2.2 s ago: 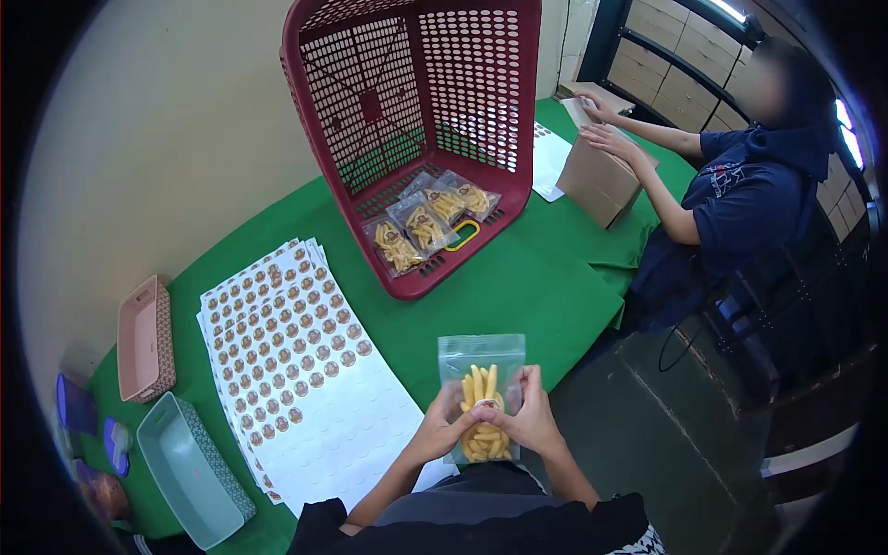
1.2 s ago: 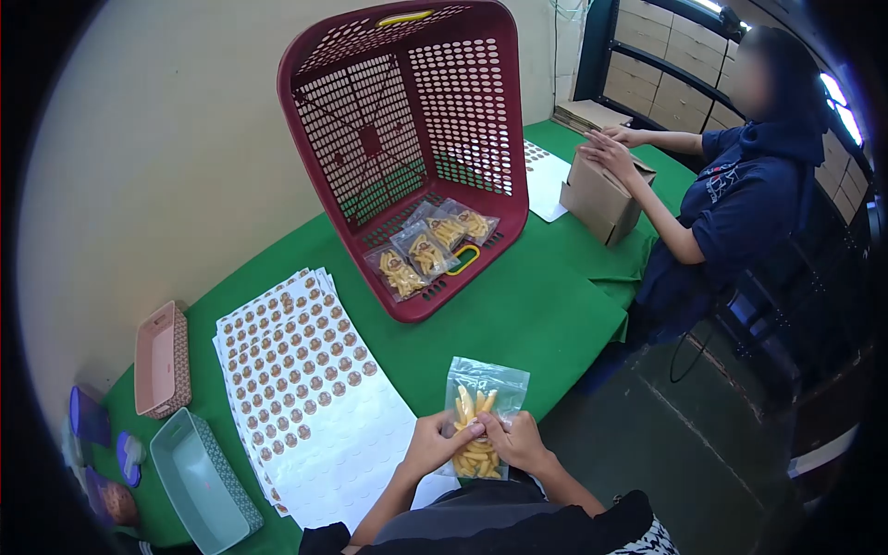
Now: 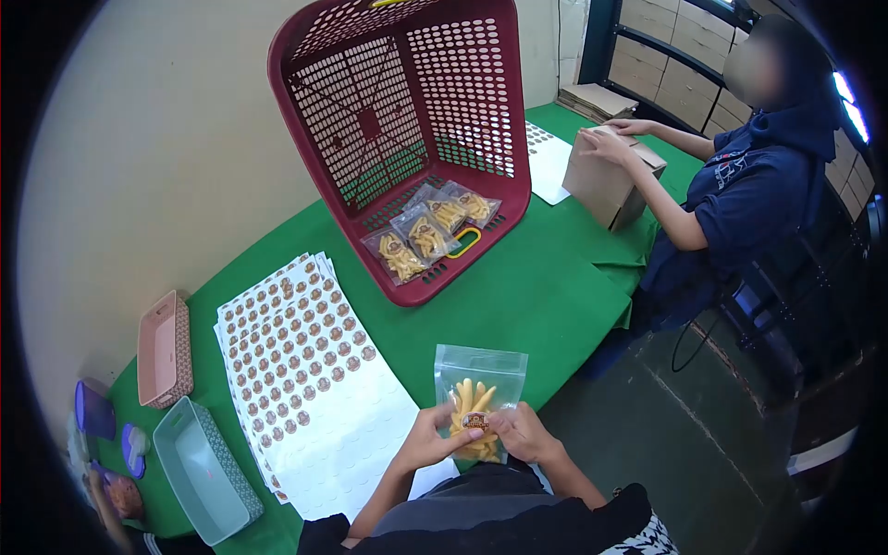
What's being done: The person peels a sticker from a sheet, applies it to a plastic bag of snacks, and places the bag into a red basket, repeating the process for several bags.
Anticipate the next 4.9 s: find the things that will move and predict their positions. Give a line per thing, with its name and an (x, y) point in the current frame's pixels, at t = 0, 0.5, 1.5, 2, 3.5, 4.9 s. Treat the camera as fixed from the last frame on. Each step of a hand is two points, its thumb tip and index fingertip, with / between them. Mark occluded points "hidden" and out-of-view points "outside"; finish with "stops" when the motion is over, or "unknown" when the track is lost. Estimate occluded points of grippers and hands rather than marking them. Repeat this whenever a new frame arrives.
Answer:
clear zip bag of yellow snack sticks: (477, 405) (476, 402) (479, 407) (475, 415) (481, 424) (471, 415)
left hand: (480, 433)/(476, 408) (477, 424)/(476, 410) (474, 429)/(467, 399) (466, 424)/(463, 413) (478, 413)/(478, 410) (454, 392)/(444, 392)
right hand: (485, 419)/(482, 424) (485, 417)/(485, 425) (476, 424)/(485, 433) (477, 419)/(474, 423) (493, 407)/(494, 405) (488, 411)/(497, 410)

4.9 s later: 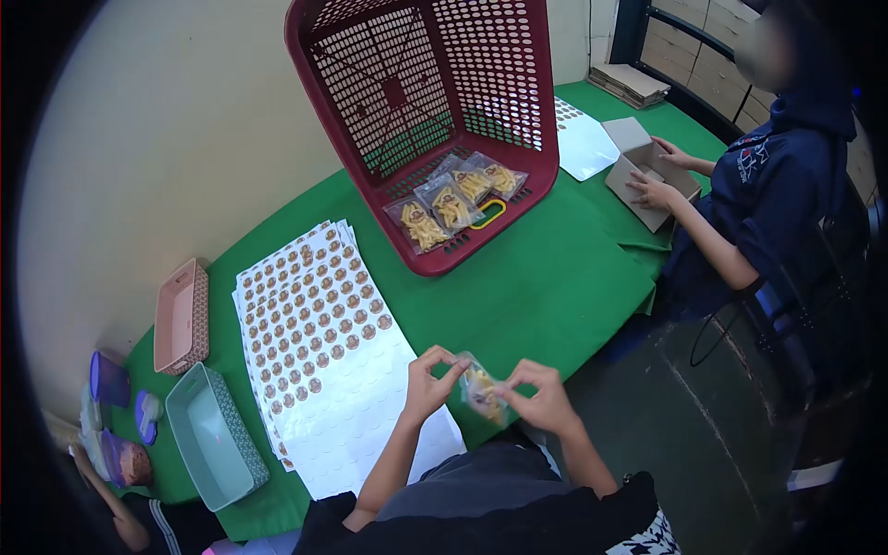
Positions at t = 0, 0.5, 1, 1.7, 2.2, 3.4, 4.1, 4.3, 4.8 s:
clear zip bag of yellow snack sticks: (483, 390) (490, 360) (520, 392) (576, 337) (540, 276) (502, 158) (497, 171) stops
left hand: (467, 366)/(457, 365) (509, 397)/(491, 347) (524, 390)/(526, 381) (583, 313)/(577, 306) (566, 285)/(533, 268) (546, 308)/(513, 301) (427, 392)/(385, 391) (420, 438)/(379, 452) (415, 462)/(388, 470)
right hand: (501, 387)/(510, 387) (499, 400)/(495, 378) (543, 386)/(544, 385) (594, 316)/(598, 312) (571, 271)/(571, 273) (511, 163)/(522, 155) (554, 333)/(545, 317) (554, 339)/(546, 327) (543, 347)/(540, 333)

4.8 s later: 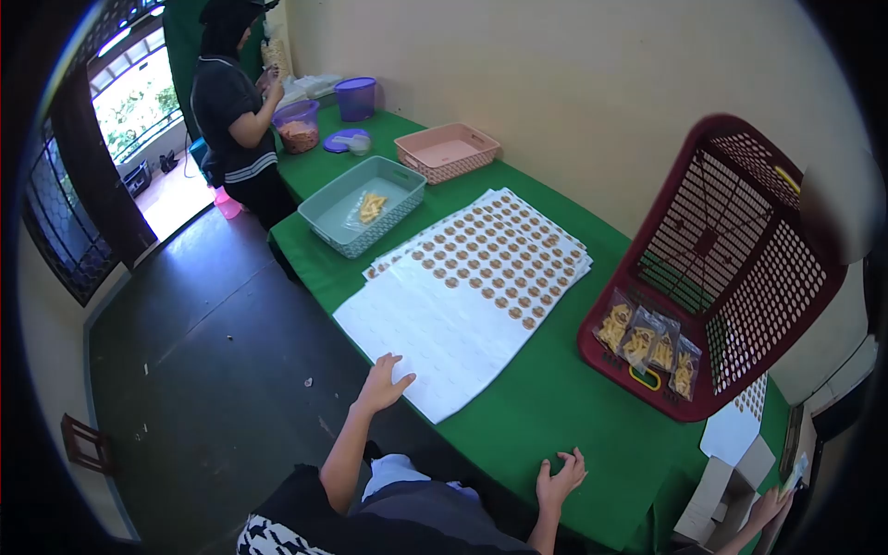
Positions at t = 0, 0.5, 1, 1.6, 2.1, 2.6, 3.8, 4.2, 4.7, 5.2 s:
clear zip bag of yellow snack sticks: (366, 210) (366, 210) (366, 210) (366, 210) (334, 206) (314, 253) (375, 270) (397, 261) (403, 247) (408, 292)
left hand: (413, 380)/(397, 358) (274, 344)/(274, 332) (228, 331)/(230, 323) (268, 241)/(271, 234) (293, 225)/(291, 191) (299, 242)/(312, 236) (370, 257)/(375, 249) (393, 245)/(398, 240) (400, 232)/(404, 226) (411, 271)/(415, 275)
right hand: (546, 465)/(559, 458) (385, 390)/(395, 377) (335, 298)/(344, 284) (333, 216)/(348, 232) (313, 200)/(330, 194) (304, 234)/(321, 223) (362, 362)/(368, 376) (399, 345)/(404, 360) (435, 310)/(461, 301) (436, 309)/(463, 300)

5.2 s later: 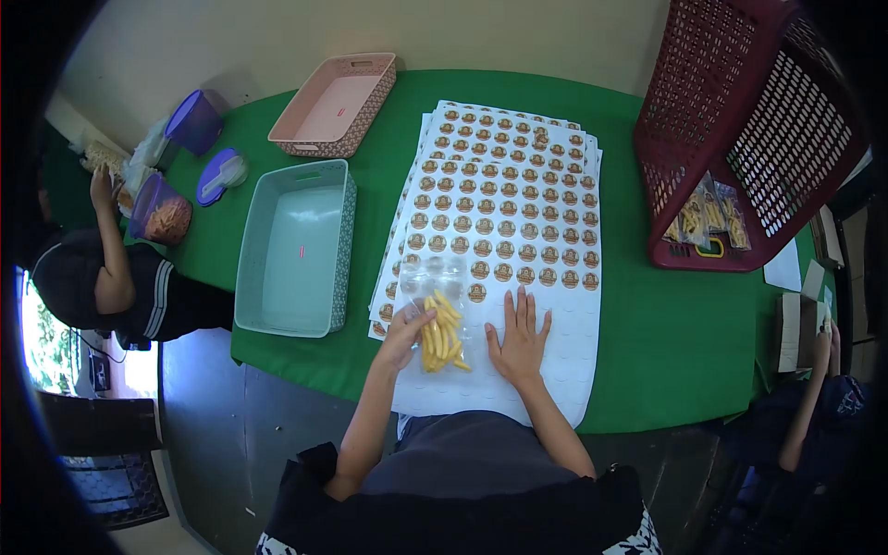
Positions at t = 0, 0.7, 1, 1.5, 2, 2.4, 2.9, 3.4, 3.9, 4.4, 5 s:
clear zip bag of yellow snack sticks: (436, 319) (413, 323) (412, 321) (416, 330) (425, 333) (458, 341) (466, 364) (471, 369) stops
round brown logo sticker: (476, 293) (476, 293) (476, 293) (476, 293) (501, 277) (536, 301) (487, 399) (483, 402) stops
left hand: (432, 309)/(434, 304) (391, 308)/(413, 306) (392, 310)/(411, 303) (379, 310)/(414, 300) (394, 317)/(427, 310) (439, 333)/(455, 317) (454, 374)/(469, 341) (460, 379)/(471, 346) (483, 409)/(478, 350) unknown
right hand: (491, 327)/(513, 295) (487, 329)/(485, 306) (487, 330)/(483, 302) (486, 308)/(483, 274) (498, 285)/(499, 277) (548, 319)/(552, 312) (492, 427)/(488, 417) (493, 423)/(491, 417) stops

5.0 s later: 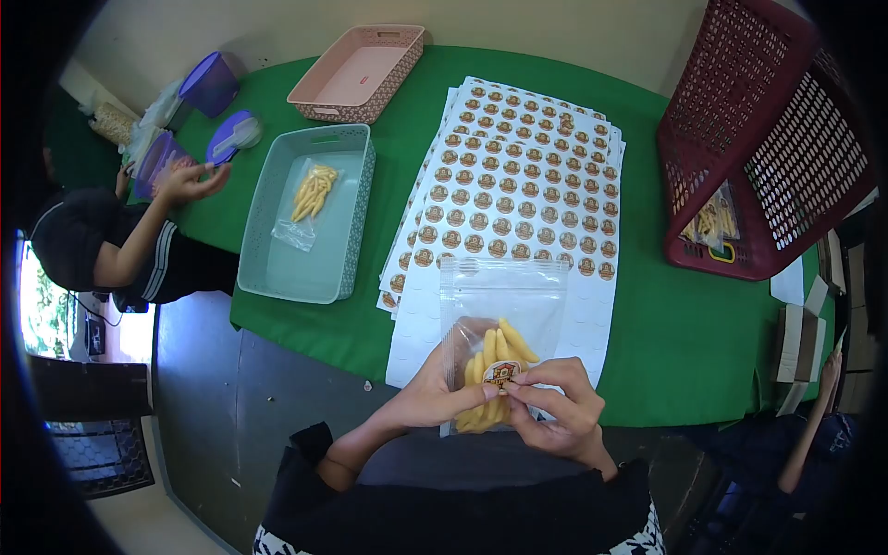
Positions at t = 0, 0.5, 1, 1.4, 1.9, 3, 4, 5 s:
clear zip bag of yellow snack sticks: (499, 348) (494, 353) (495, 356) (494, 358) (492, 359) (475, 348) (490, 353) (511, 331)
round brown logo sticker: (502, 377) (499, 381) (495, 382) (497, 383) (492, 383) (479, 374) (496, 374) (505, 347)
left hand: (499, 388)/(500, 328) (492, 395)/(494, 332) (490, 395)/(493, 335) (488, 396)/(495, 340) (483, 396)/(491, 338) (463, 372)/(474, 323) (480, 371)/(495, 333) (507, 338)/(503, 309)
right hand: (516, 399)/(514, 388) (510, 405)/(510, 393) (511, 407)/(507, 396) (508, 409)/(503, 397) (503, 410)/(498, 398) (505, 405)/(488, 377) (498, 416)/(484, 391) (507, 341)/(514, 313)

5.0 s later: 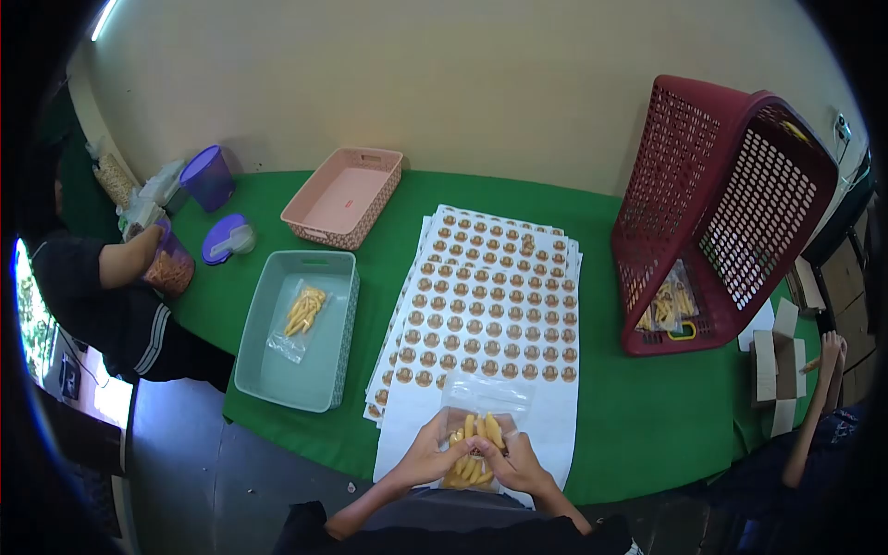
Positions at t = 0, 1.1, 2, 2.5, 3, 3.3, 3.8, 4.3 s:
clear zip bag of yellow snack sticks: (479, 434) (478, 437) (485, 432) (510, 408) (489, 448) (507, 461) (494, 438) (453, 392)
round brown logo sticker: (475, 447) (473, 456) hidden hidden hidden hidden hidden (471, 408)
left hand: (475, 440)/(471, 417) (473, 424)/(474, 422) (476, 440)/(480, 434) (477, 423)/(462, 391) (461, 430)/(478, 422) (484, 439)/(497, 430) (456, 415)/(469, 412) (477, 424)/(464, 393)
right hand: (475, 442)/(481, 420) (489, 455)/(491, 427) (519, 429)/(510, 420) (537, 418)/(527, 403) (516, 429)/(528, 400) (521, 434)/(518, 433) (507, 452)/(501, 429) (489, 449)/(488, 423)

